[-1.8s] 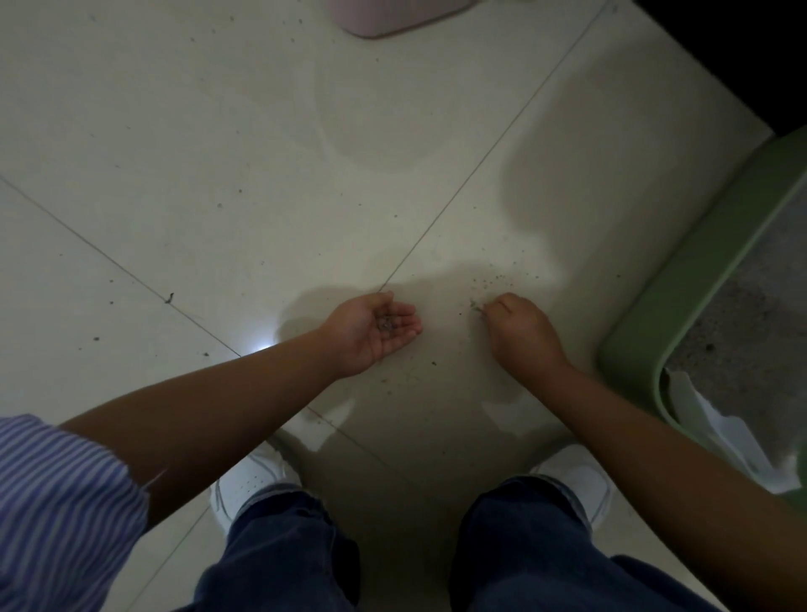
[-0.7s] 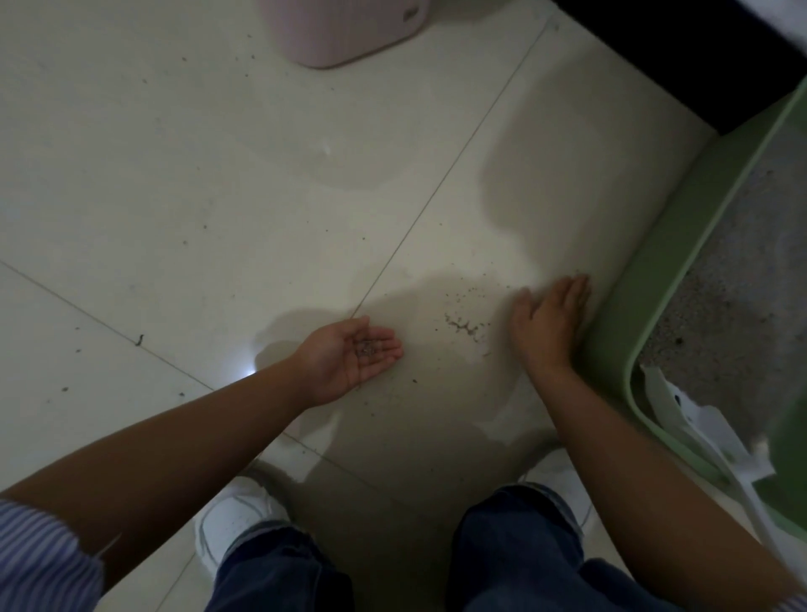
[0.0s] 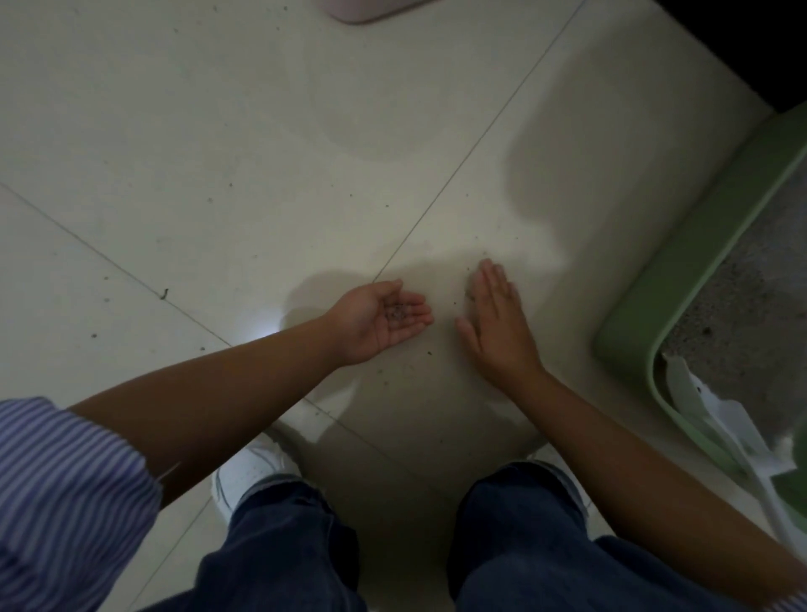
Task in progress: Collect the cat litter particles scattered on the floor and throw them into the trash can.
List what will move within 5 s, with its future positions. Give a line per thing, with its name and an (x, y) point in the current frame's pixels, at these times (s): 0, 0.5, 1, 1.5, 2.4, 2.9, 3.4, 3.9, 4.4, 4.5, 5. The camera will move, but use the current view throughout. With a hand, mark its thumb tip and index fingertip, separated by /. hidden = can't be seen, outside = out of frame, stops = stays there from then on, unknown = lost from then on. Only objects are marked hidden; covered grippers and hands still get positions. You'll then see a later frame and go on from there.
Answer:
small heap of gray cat litter granules: (396, 313) (378, 314) (352, 313) (369, 308) (377, 315) (388, 312) (405, 307) (390, 309) stops
left hand: (402, 284)/(427, 303) (384, 285)/(408, 303) (358, 284)/(381, 300) (375, 277)/(399, 294) (386, 284)/(407, 305) (399, 282)/(420, 302) (402, 281)/(435, 298) (391, 279)/(420, 298) (389, 275)/(414, 297) (390, 275)/(415, 297) (395, 278)/(419, 302)
right hand: (459, 316)/(478, 270) (441, 303)/(456, 275) (425, 257)/(438, 216) (435, 262)/(439, 239) (490, 314)/(500, 292) (503, 329)/(495, 335) (450, 306)/(446, 313) (494, 308)/(497, 304) (475, 304)/(482, 313) (486, 316)/(491, 325) (496, 339)/(506, 324)

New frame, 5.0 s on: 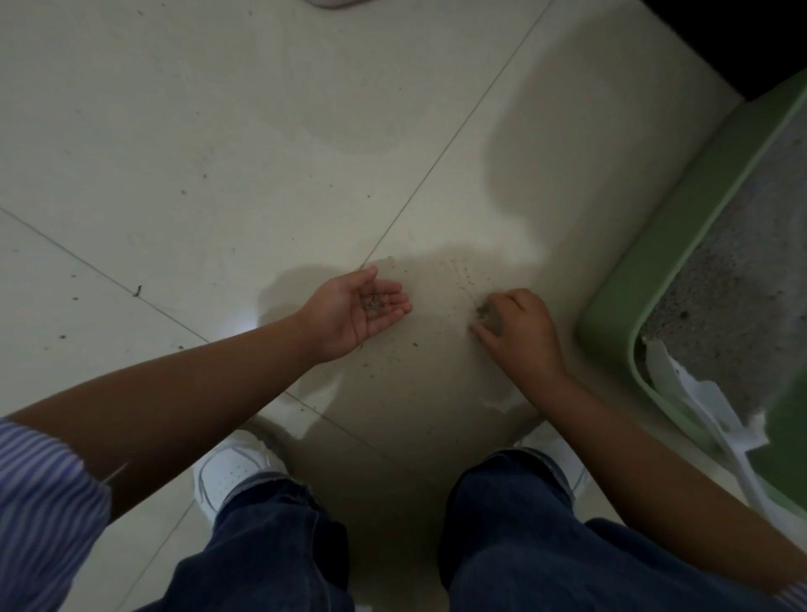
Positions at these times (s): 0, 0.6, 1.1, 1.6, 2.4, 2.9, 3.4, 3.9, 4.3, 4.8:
left hand: (378, 269)/(403, 293) (382, 265)/(406, 287) (375, 271)/(412, 298) (386, 287)/(411, 306) (383, 288)/(405, 309) (387, 287)/(408, 307) (385, 277)/(407, 300) (386, 281)/(411, 303) (378, 286)/(403, 305) (374, 284)/(400, 302)
right hand: (480, 329)/(491, 314) (500, 343)/(493, 337) (437, 295)/(441, 304) (486, 321)/(502, 293) (482, 318)/(492, 329) (502, 323)/(489, 328) (496, 334)/(488, 333) (476, 292)/(469, 287) (482, 328)/(483, 318) (490, 322)/(492, 328)

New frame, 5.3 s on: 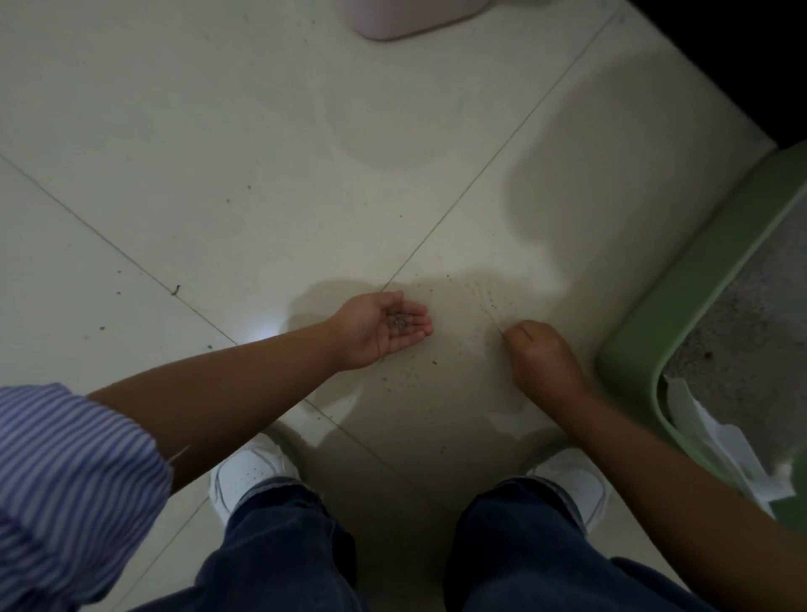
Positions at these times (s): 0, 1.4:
right hand: (531, 372)/(519, 360) outside

